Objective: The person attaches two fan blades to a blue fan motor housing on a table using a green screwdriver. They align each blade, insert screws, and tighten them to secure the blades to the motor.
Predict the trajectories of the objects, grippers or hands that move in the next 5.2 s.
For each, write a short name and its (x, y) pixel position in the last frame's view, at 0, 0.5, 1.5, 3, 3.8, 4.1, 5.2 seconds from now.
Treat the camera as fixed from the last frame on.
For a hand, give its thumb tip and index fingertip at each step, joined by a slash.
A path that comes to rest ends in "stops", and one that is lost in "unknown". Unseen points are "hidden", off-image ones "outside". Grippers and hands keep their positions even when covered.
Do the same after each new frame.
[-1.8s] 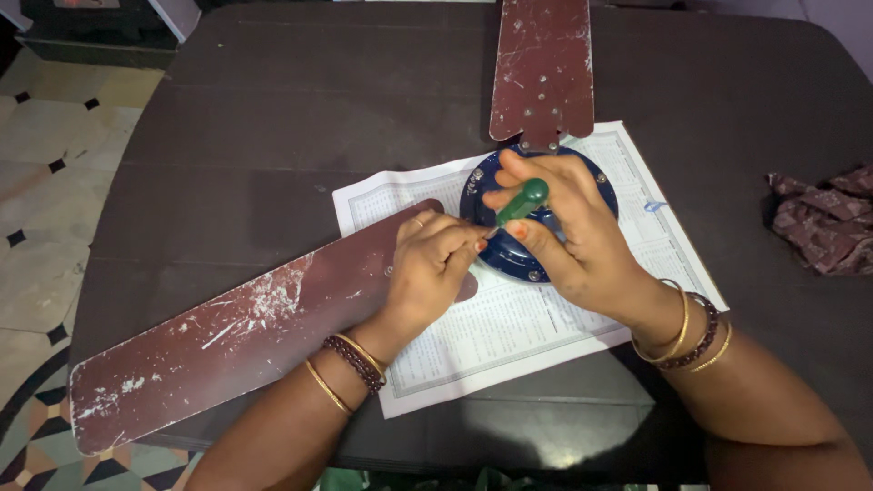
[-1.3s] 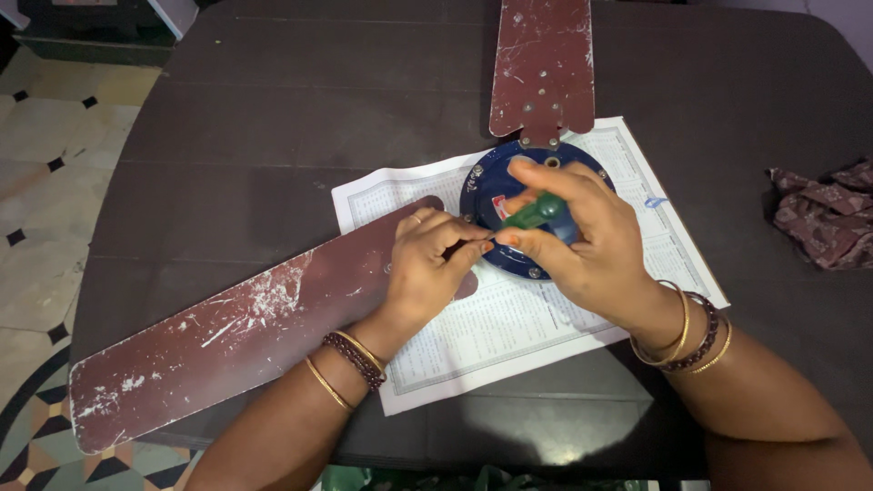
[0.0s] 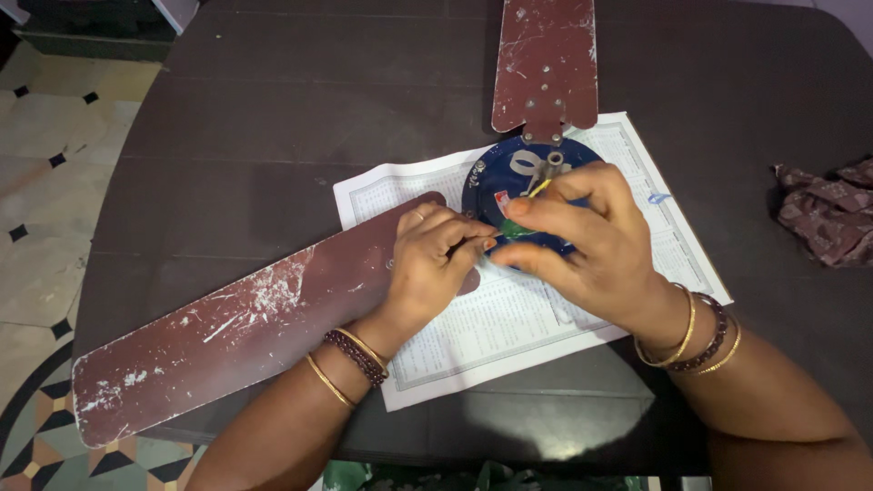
green-handled screwdriver: (516, 226) (515, 216) (531, 210) (545, 227) (562, 232) (553, 254) (547, 257)
scratched maroon fan blade: (262, 319) (263, 319) (267, 319) (261, 303) (256, 313) (256, 302) (268, 305)
left hand: (487, 242)/(489, 235) (482, 236)/(494, 221) (480, 239)/(493, 230) (470, 226)/(461, 225) (486, 230)/(473, 229) (481, 218)/(468, 220) (480, 228)/(471, 228)
right hand: (500, 262)/(517, 207) (529, 228)/(519, 191) (539, 223)/(534, 172) (529, 223)/(515, 169) (532, 246)/(518, 233) (524, 263)/(512, 246) (521, 268)/(507, 251)

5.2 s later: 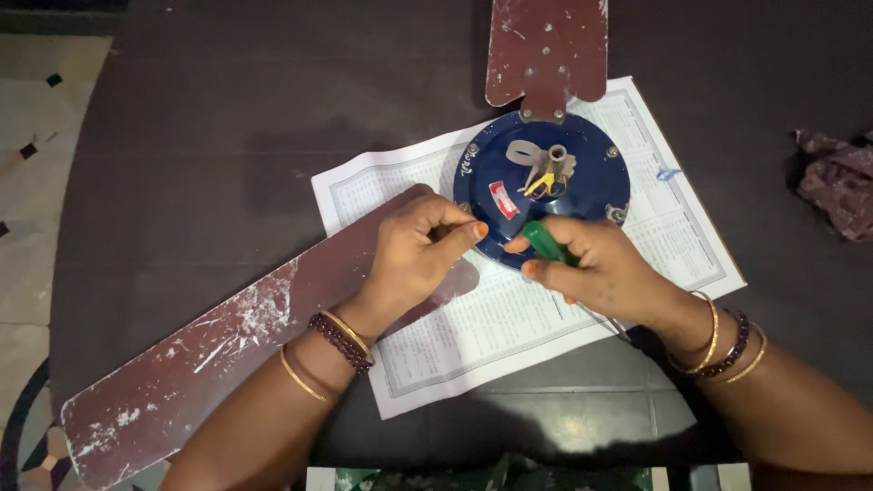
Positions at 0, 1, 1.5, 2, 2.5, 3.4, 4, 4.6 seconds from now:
scratched maroon fan blade: (252, 331) (247, 341) (247, 324) (247, 323) (246, 320) (232, 310) (242, 285) (244, 287)
left hand: (482, 232)/(472, 232) (488, 232)/(472, 232) (492, 239)/(471, 237) (483, 228)/(468, 227) (480, 226)/(465, 226) (474, 238)/(458, 245) (472, 235)/(458, 239) (474, 224)/(462, 236)
right hand: (529, 273)/(512, 253) (528, 268)/(514, 250) (525, 279)/(514, 259) (529, 271)/(514, 250) (526, 274)/(512, 254) (549, 233)/(514, 252) (540, 251)/(515, 267) (529, 246)/(507, 262)

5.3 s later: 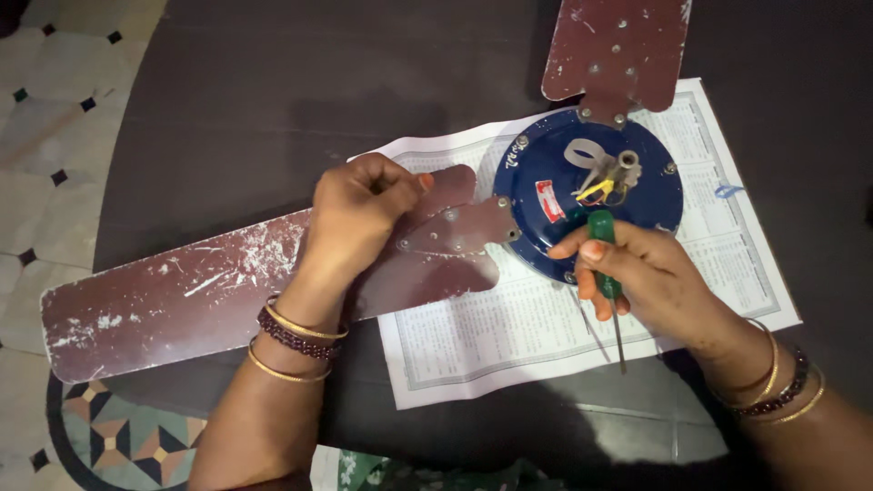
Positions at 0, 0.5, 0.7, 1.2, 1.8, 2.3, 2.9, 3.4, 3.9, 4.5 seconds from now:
green-handled screwdriver: (608, 276) (599, 273) (598, 273) (599, 275) (600, 274) (605, 274) (704, 243) (773, 140) (627, 158) (606, 164)
scratched maroon fan blade: (266, 276) (262, 286) (262, 282) (269, 272) (276, 276) (265, 291) (264, 290) (278, 292) stops
left hand: (422, 182)/(413, 196) (439, 186)/(427, 196) (438, 176)/(428, 189) (525, 220)/(507, 227) (520, 215)/(502, 220) (515, 239)/(517, 226) (519, 240)/(522, 208) (515, 247)/(521, 193) (522, 240)/(528, 215) (517, 238)/(522, 220)
right hand: (590, 246)/(558, 259) (579, 245)/(550, 258) (580, 245)/(551, 258) (577, 245)/(550, 258) (579, 245)/(554, 258) (585, 243)/(558, 257) (752, 173)/(657, 210) (804, 110)/(736, 104) (613, 167)/(609, 141) (589, 173)/(580, 148)

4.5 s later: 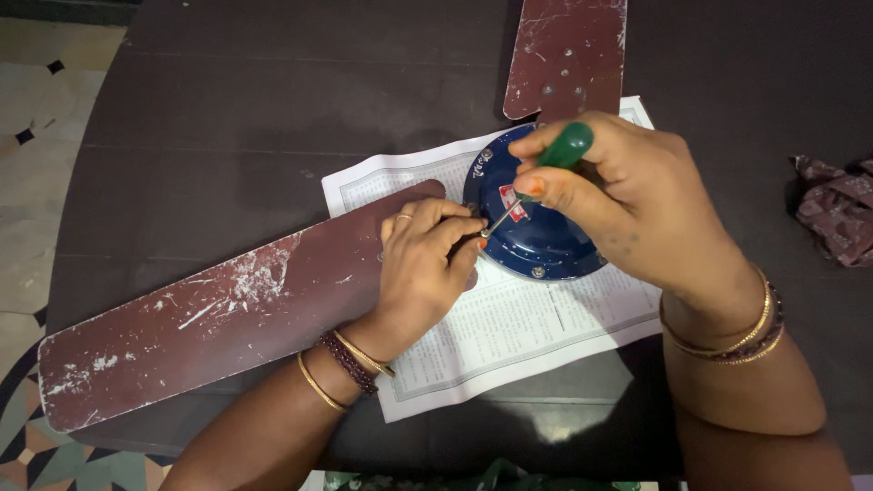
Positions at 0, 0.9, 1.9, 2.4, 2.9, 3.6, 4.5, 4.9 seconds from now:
green-handled screwdriver: (543, 170) (531, 167) (533, 159) (534, 163) (520, 177) (514, 166) (513, 173) (518, 179)
right hand: (529, 179)/(522, 158) (499, 192)/(516, 98) (509, 170)/(535, 120) (488, 177)/(530, 121) (522, 188)/(497, 130) (489, 186)/(497, 124) (505, 175)/(504, 128) (528, 177)/(524, 139)

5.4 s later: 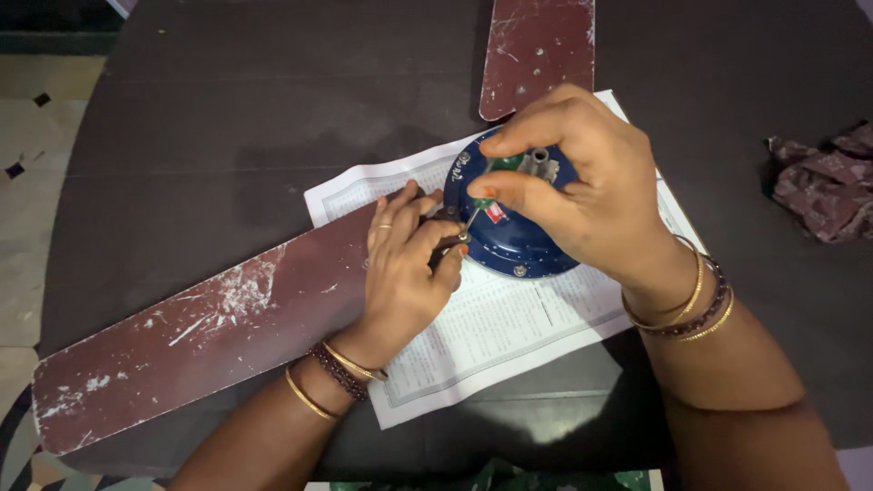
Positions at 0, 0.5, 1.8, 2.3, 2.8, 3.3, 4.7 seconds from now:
green-handled screwdriver: (490, 184) (505, 180) (471, 192) (474, 181) (461, 195) (464, 186) (469, 180)
left hand: (458, 252)/(456, 230) (458, 243)/(459, 228) (459, 243)/(449, 212) (454, 244)/(457, 228) stops
right hand: (475, 186)/(506, 142) (476, 181)/(471, 143) (456, 207)/(444, 154) (460, 200)/(468, 148) (456, 203)/(439, 158) (456, 207)/(461, 159) (442, 203)/(471, 140)

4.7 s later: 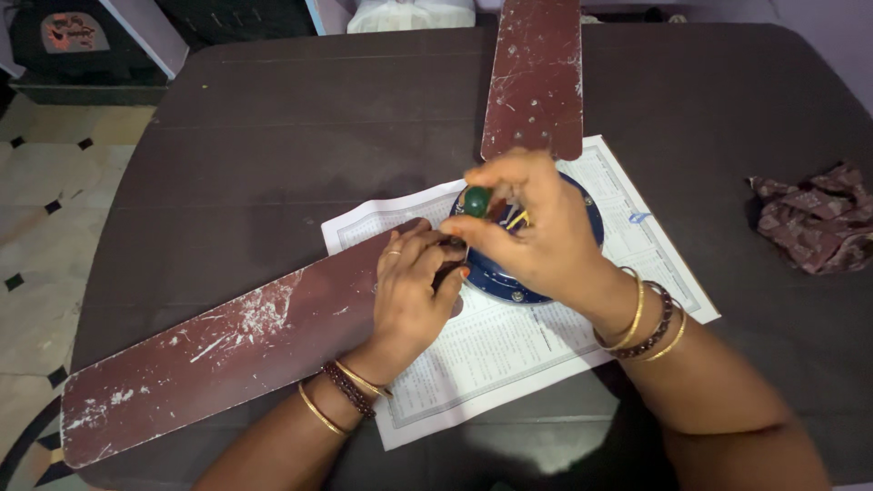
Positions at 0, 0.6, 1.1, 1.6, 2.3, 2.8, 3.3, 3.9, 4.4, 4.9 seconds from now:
right hand: (449, 232)/(475, 177) (474, 220)/(439, 182) (459, 234)/(472, 196) (464, 209)/(451, 176) (476, 215)/(476, 178) (467, 226)/(444, 188) (480, 215)/(457, 188) (449, 224)/(462, 186) (478, 214)/(454, 197) (464, 210)/(448, 181)

